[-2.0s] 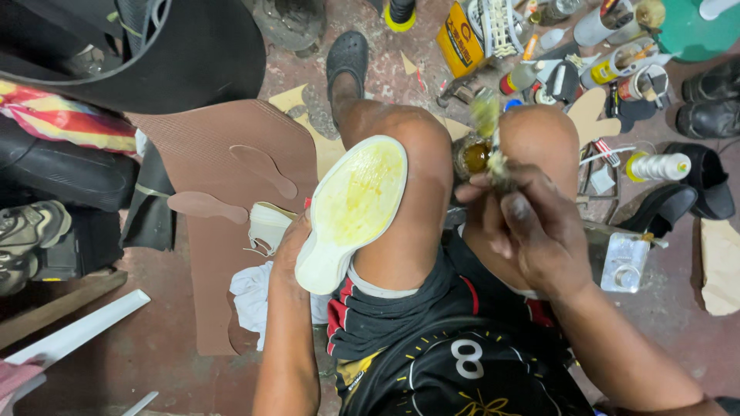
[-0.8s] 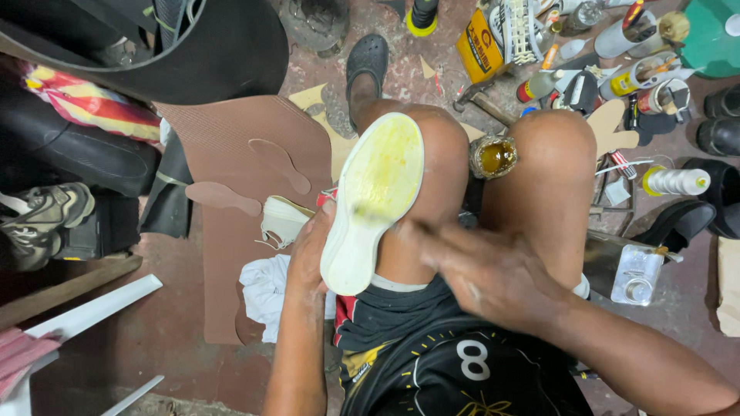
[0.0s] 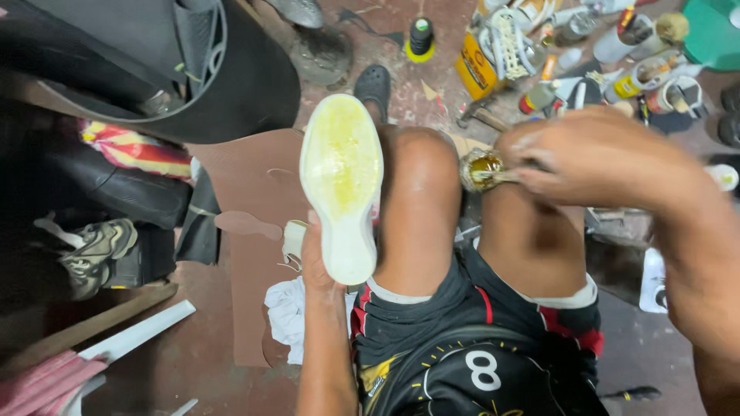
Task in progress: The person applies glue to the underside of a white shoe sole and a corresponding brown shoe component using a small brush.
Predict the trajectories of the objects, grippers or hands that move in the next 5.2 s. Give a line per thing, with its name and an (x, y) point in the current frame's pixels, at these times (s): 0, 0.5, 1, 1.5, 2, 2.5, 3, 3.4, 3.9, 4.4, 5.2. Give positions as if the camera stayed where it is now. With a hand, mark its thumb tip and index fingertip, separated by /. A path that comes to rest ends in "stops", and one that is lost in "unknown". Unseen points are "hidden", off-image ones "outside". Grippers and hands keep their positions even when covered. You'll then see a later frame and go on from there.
white shoe: (342, 187) (355, 165) (361, 165) (362, 163) (357, 153) (355, 154) (353, 151) (354, 150) (348, 151) stops
small glue brush: (515, 172) (453, 199) (393, 158) (382, 156) (386, 174) (394, 195) (406, 236) (397, 194) (404, 197) (394, 215) (409, 236)
left hand: (313, 214)/(343, 191) (326, 198)/(340, 178) (332, 193)/(345, 177) (333, 190)/(344, 176) (326, 182)/(344, 171) (324, 181)/(342, 169) (323, 178)/(343, 163) (324, 178)/(344, 162) (322, 184)/(340, 166) (319, 181)/(338, 164) (319, 177)/(339, 160)
right hand: (527, 176)/(533, 169) (485, 219)/(464, 189) (408, 178)/(393, 142) (399, 188)/(382, 150) (406, 211)/(389, 174) (416, 231)/(398, 195) (437, 267)/(408, 228) (421, 231)/(403, 195) (423, 227)/(406, 186) (414, 254)/(398, 215) (449, 272)/(414, 236)

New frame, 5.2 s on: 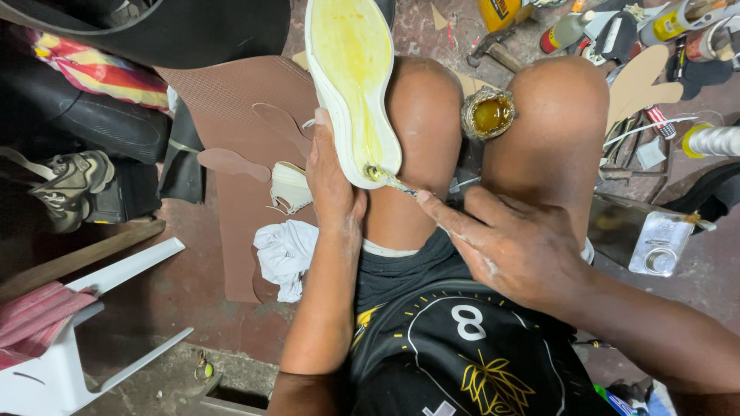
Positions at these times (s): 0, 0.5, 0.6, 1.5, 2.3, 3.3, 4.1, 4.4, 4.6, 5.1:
small glue brush: (416, 194) (400, 178) (403, 185) (432, 186) (522, 163) (493, 148) (446, 120) (404, 141) (407, 185) (406, 162)
left hand: (318, 119)/(343, 100) (313, 122)/(342, 104) (314, 122)/(341, 103) (319, 125)/(344, 105) (308, 131)/(334, 106) (315, 133)/(345, 114) (319, 128)/(353, 112) (315, 131)/(343, 109) stops
right hand: (456, 237)/(422, 194) (429, 215)/(407, 175) (434, 221)/(409, 183) (461, 224)/(439, 183) (542, 190)/(529, 157) (528, 176)/(515, 139) (463, 159)/(449, 114) (429, 187)/(412, 140) (432, 217)/(408, 175) (428, 206)/(407, 165)

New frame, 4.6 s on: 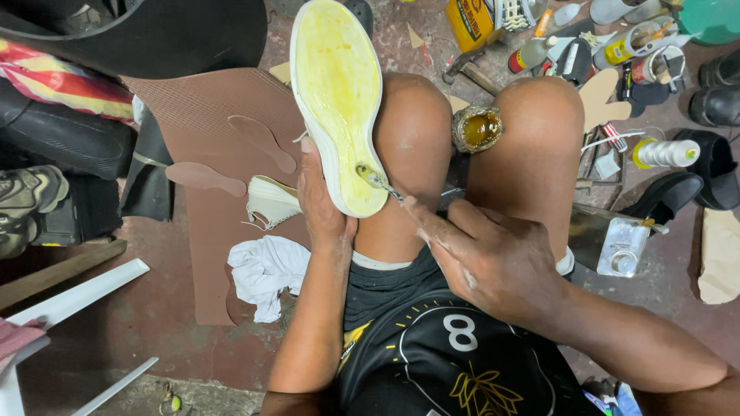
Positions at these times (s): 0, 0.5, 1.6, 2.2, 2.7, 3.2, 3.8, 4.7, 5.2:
white shoe: (338, 107) (342, 107) (205, 190) (199, 252) (200, 226) (215, 230) stops
small glue brush: (405, 201) (405, 179) (487, 84) (560, 107) hidden hidden (573, 93) (576, 96) (591, 82)
brown sole cutout: (260, 141) (260, 141) (260, 141) (260, 141) (260, 141) (260, 141) (269, 125) (262, 115) (287, 94)
left hand: (303, 145)/(333, 125) (305, 146)/(334, 124) (197, 231)/(211, 207) (187, 265)/(194, 245) (207, 231)/(205, 231) (245, 167)/(236, 163) (287, 139)/(271, 149) (266, 138)/(265, 140) (205, 140)/(238, 105)
right hand: (428, 232)/(407, 192) (426, 222)/(407, 182) (496, 111)/(503, 75) (570, 138)/(574, 113) (601, 137)/(608, 131) (627, 136)/(634, 136) (576, 118)/(579, 101) (578, 125)/(580, 107) (595, 125)/(596, 88)

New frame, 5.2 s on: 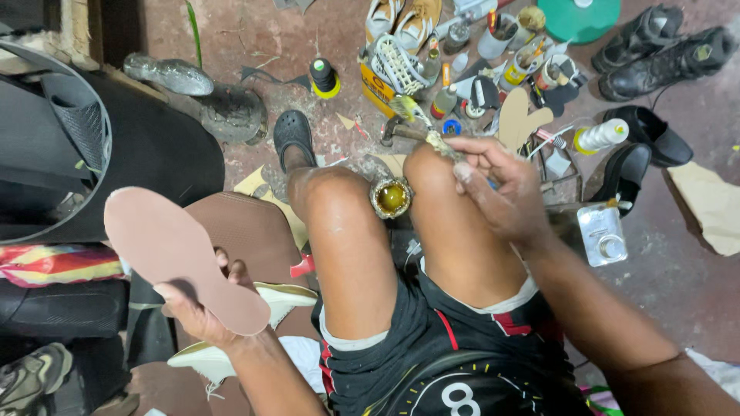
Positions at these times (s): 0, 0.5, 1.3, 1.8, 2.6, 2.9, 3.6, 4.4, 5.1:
small glue brush: (441, 144) (406, 200) (463, 218) (612, 143) (353, 145) (364, 201) (340, 160) (361, 182) (360, 169)
brown sole cutout: (183, 257) (230, 256) (245, 205) (309, 215) (315, 220) (299, 219) (314, 226) (308, 223) (298, 218)
left hand: (154, 299)/(178, 257) (198, 282)/(229, 214) (190, 182)/(220, 109) (253, 180)/(286, 127) (275, 174)/(315, 126) (257, 179)/(296, 125) (248, 205)/(318, 141) (235, 199)/(323, 129) (217, 205)/(300, 124)
right hand: (459, 174)/(447, 147) (418, 229)/(424, 226) (492, 209)/(471, 208) (662, 155)/(601, 146) (383, 164)/(350, 140) (397, 206)/(368, 193) (375, 175)/(340, 157) (391, 194)/(361, 178) (404, 193)/(369, 175)

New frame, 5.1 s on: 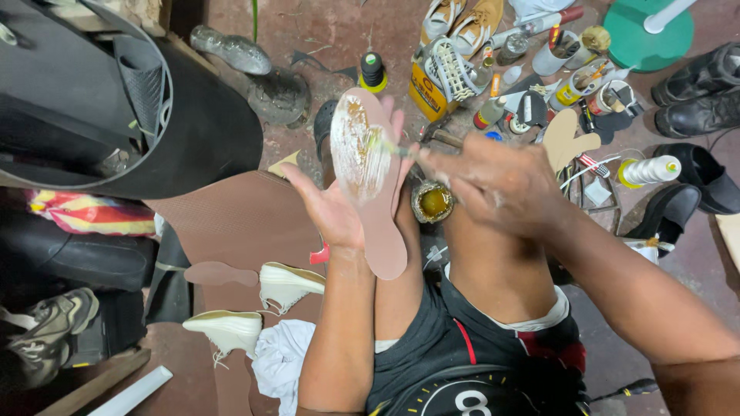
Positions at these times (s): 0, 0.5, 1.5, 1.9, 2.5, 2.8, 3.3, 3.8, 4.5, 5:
small glue brush: (414, 154) (423, 192) (437, 144) (439, 125) (426, 139) (465, 100) (447, 137) (434, 153) (412, 161) (456, 190)
brown sole cutout: (368, 181) (361, 180) (370, 182) (377, 188) (387, 192) (386, 190) (379, 193) (365, 187) (386, 186) (367, 183)
left hand: (272, 166)/(362, 101) (268, 166)/(348, 101) (310, 145)/(361, 103) (329, 145)/(376, 111) (341, 149)/(391, 118) (336, 148)/(390, 117) (321, 148)/(384, 114) (315, 146)/(357, 107) (289, 164)/(386, 124) (316, 154)/(361, 109)
right hand: (452, 184)/(423, 160) (461, 209)/(429, 186) (474, 164)/(448, 146) (480, 144)/(454, 125) (462, 155)/(439, 133) (484, 124)/(471, 100) (477, 148)/(459, 125) (466, 181)/(444, 161) (436, 181)/(417, 158) (475, 215)/(461, 194)

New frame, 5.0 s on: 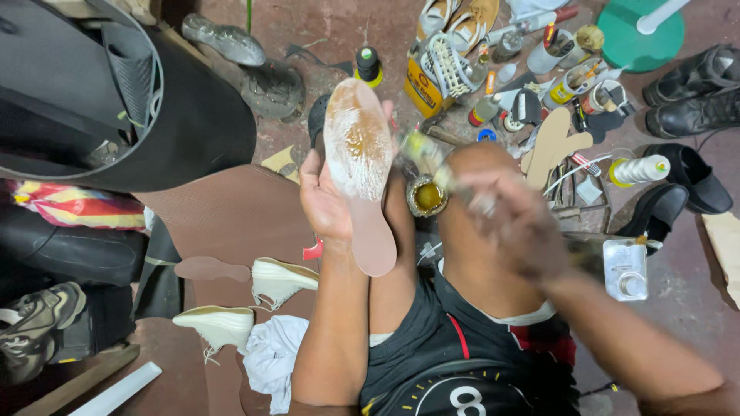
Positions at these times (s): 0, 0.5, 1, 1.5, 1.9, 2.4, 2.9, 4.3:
small glue brush: (451, 181) (385, 213) (484, 191) (471, 190) (571, 153) (395, 232) (393, 219) (435, 190)
brown sole cutout: (361, 174) (356, 162) (340, 156) (348, 155) (349, 148) stops
left hand: (308, 145)/(354, 99) (296, 167)/(350, 124) (260, 179)/(331, 115) (257, 184)/(339, 115) (256, 180)/(338, 110) stops
right hand: (470, 206)/(457, 185) (407, 240)/(397, 230) (506, 207)/(498, 189) (487, 187)/(485, 185) (581, 180)/(550, 168) (422, 238)/(393, 216) (423, 227)/(394, 205) (438, 194)/(458, 189)

